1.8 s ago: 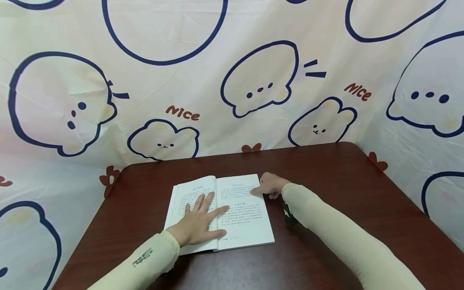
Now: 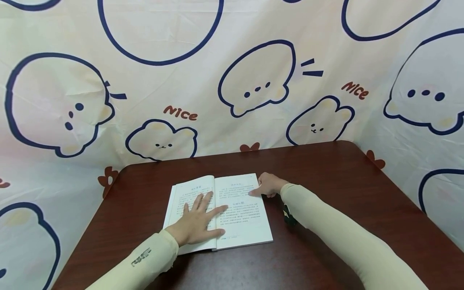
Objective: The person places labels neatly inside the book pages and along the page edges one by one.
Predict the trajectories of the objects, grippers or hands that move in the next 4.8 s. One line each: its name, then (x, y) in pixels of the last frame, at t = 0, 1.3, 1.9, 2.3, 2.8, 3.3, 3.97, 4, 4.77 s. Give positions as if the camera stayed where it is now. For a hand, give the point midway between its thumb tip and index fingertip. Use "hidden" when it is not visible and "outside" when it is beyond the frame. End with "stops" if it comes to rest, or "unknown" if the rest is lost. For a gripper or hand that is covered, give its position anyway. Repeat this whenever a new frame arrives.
right hand: (252, 193) (254, 190) (254, 190) (258, 185) (265, 181) (274, 184) (284, 188) (284, 188) (282, 198)

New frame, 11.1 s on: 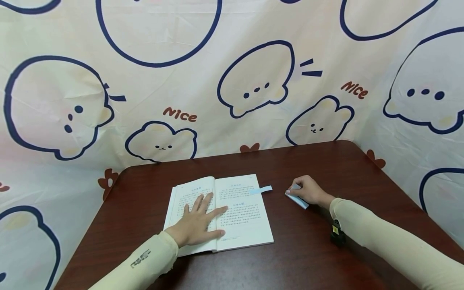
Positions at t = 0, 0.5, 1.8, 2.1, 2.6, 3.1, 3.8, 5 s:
light blue sticky label pad: (298, 200) (296, 202) (295, 203) (291, 200) (293, 202) (293, 203) (291, 204) (296, 209)

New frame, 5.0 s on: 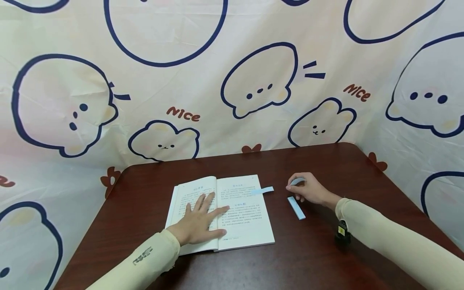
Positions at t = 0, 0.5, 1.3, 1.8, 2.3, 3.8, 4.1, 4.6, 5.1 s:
light blue sticky label strip: (297, 181) (288, 197) (283, 196) (282, 194) (275, 197) (259, 205) stops
right hand: (283, 188) (280, 184) (277, 194) (273, 192) (271, 197) (253, 203) stops

